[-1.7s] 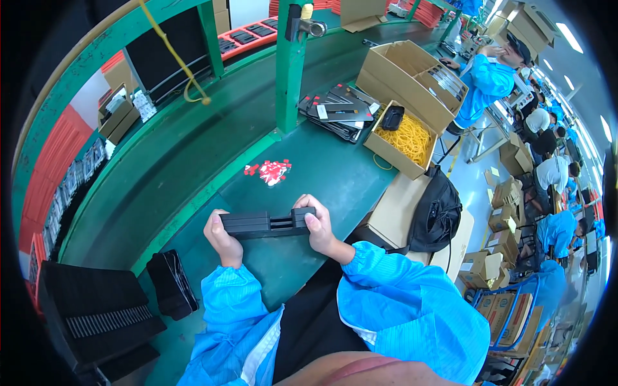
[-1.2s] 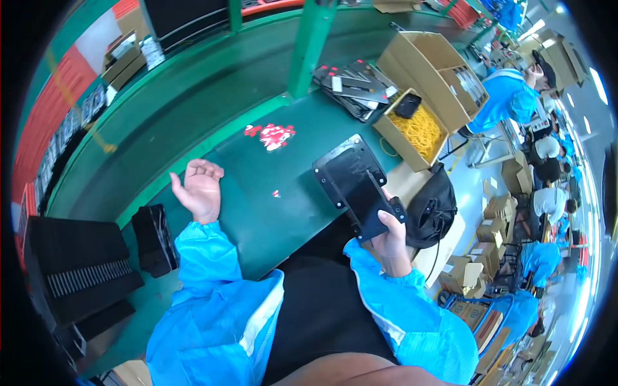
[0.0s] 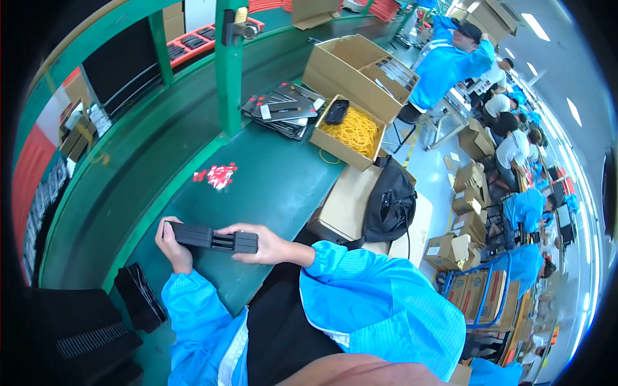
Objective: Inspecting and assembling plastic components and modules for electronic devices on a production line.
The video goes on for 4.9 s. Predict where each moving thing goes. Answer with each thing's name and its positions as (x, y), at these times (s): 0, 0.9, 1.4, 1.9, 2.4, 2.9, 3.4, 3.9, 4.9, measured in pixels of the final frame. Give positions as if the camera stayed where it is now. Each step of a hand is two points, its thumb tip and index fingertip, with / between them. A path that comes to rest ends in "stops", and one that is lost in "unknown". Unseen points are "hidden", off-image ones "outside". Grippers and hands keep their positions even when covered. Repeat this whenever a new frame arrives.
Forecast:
short stack of black fixture plates: (212, 239) (215, 238) (215, 240) (189, 235) (188, 229) (183, 240) stops
pile of thin black panels: (140, 297) (140, 297) (140, 297) (140, 297) (136, 282) (140, 293) stops
left hand: (167, 220)/(181, 222) (174, 222)/(187, 223) (171, 218)/(188, 216) (145, 216)/(154, 215) (165, 290)/(122, 287) (205, 275)/(193, 251) (236, 224)/(241, 220) (224, 235)/(225, 231) (400, 277)/(398, 270)
right hand: (237, 257)/(220, 230) (253, 264)/(228, 237) (241, 262)/(228, 230) (218, 246)/(204, 219) (216, 239)/(201, 217) (267, 294)/(262, 289) (305, 375)/(302, 378) (310, 362)/(314, 368) (269, 372)/(266, 370)

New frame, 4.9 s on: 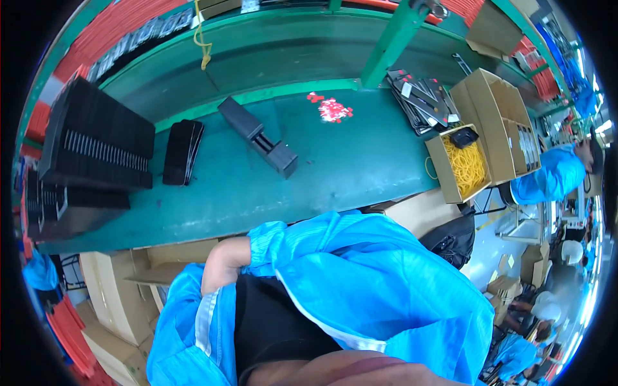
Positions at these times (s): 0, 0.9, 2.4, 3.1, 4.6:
left hand: (400, 313)/(403, 306) (207, 166)/(220, 153) (250, 95)/(265, 101) stops
right hand: (227, 294)/(227, 291) (299, 166)/(303, 128) (315, 94)/(318, 94) (331, 110)/(334, 101) (333, 101)/(336, 97)

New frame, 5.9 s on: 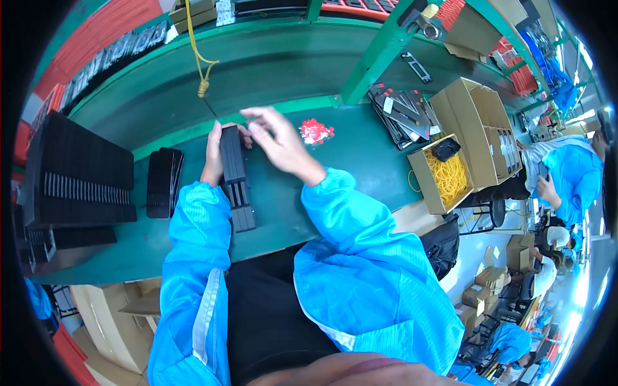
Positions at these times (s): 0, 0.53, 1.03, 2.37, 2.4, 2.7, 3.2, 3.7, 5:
short stack of black fixture plates: (236, 178) (260, 185) (257, 195) (264, 189) (264, 188) (272, 178) stops
silver phone mid-frame: (416, 67) (416, 67) (416, 67) (416, 67) (416, 67) (416, 67) (416, 67) hidden (371, 142)
left hand: (221, 124)/(242, 133) (224, 128)/(241, 132) (225, 143)/(245, 147) (221, 124)/(220, 116) (209, 122)/(208, 114) (206, 128)/(206, 118) (262, 223)/(241, 174) (263, 221)/(237, 172) (263, 214)/(232, 168)
right hand: (252, 128)/(246, 118) (248, 152)/(236, 123) (247, 171)/(236, 137) (258, 145)/(259, 125) (263, 138)/(265, 120) (295, 111)/(298, 97) (416, 62)/(415, 60) (391, 64)/(390, 63) (390, 134)/(397, 125)

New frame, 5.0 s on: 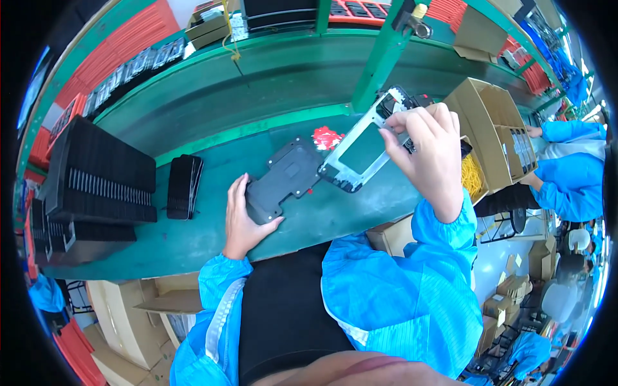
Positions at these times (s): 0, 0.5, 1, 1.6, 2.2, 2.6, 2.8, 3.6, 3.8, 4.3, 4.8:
silver phone mid-frame: (367, 141) (298, 165) (260, 191) (273, 175) stops
phone display panel: hidden hidden hidden hidden (407, 116) (413, 120) (405, 124) (288, 217) (291, 233) (266, 202) (258, 173)
left hand: (276, 219)/(245, 174) (278, 221)/(243, 175) (281, 221)/(237, 173) (264, 212)/(250, 185) (258, 221)/(268, 215) (277, 214)/(296, 224) (277, 216)/(299, 219) (303, 236)/(281, 187) (301, 236)/(277, 195) (237, 200)/(278, 187) (262, 191)/(239, 157)
right hand: (389, 134)/(394, 124) (341, 153)/(342, 143) (294, 171)/(300, 168) (336, 142)/(340, 133) (408, 126)/(403, 115) (417, 127)/(410, 118) (409, 137)/(404, 129) (290, 216)/(283, 206) (296, 218)/(295, 217) (302, 185)/(296, 180) (316, 124)/(309, 123)

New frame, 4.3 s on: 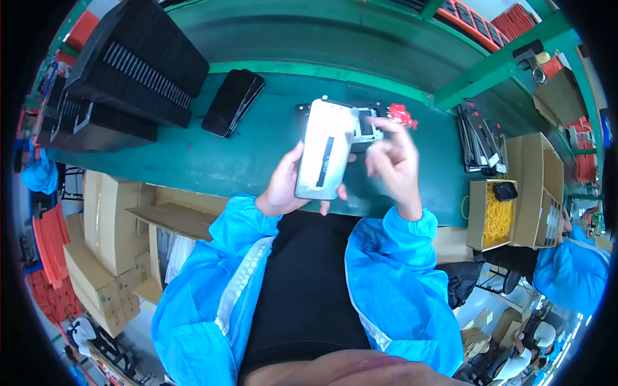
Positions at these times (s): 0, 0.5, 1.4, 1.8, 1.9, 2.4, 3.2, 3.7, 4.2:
short stack of black fixture plates: (355, 125) (355, 125) (355, 125) (355, 125) (355, 125) (355, 125) (340, 135) (306, 130) (331, 145)
phone display panel: (325, 150) (329, 116) (351, 119) (347, 121) (347, 122) (338, 123) (341, 131) (336, 136) (331, 140)
pick tool on yellow rubber-band cord: outside outside outside outside outside outside outside (347, 96) (344, 185)
left hand: (296, 135)/(341, 139) (325, 136)/(315, 92) (345, 141)/(349, 89) (341, 142)/(342, 94) (341, 142)/(342, 94) (322, 132)/(321, 88) (317, 168)/(318, 119) (293, 129)/(299, 118) (314, 176)/(308, 134)
right hand: (370, 149)/(364, 141) (401, 97)/(391, 93) (370, 120)/(372, 103) (365, 122)/(374, 104) (366, 122)/(374, 103) (369, 124)/(375, 101) (376, 111)/(375, 85) (344, 94)/(333, 115) (343, 178)/(338, 186)

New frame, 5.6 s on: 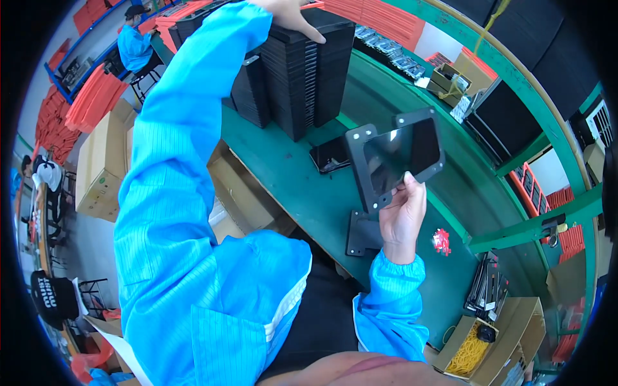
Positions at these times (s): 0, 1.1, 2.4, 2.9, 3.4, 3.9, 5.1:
single black fixture plate: (396, 158) (383, 152) (356, 86) (304, 29) (307, 31) hidden hidden
phone display panel: (400, 155) (388, 147) (358, 85) (304, 27) (309, 29) hidden hidden
bunch of black fixture plates: (311, 27) (307, 27) (285, 11) (221, 9) (274, 9) (308, 23) hidden
left hand: (319, 40)/(305, 0) (311, 36)/(314, 11) (289, 2)/(293, 6) outside (281, 4)/(284, 4) (309, 31)/(315, 6) (328, 163)/(332, 130)
right hand: (411, 175)/(408, 170) (404, 162)/(405, 157) (379, 91)/(380, 94) (318, 14)/(311, 25) (348, 99)/(359, 127) (390, 159)/(389, 182) (436, 203)/(426, 208)

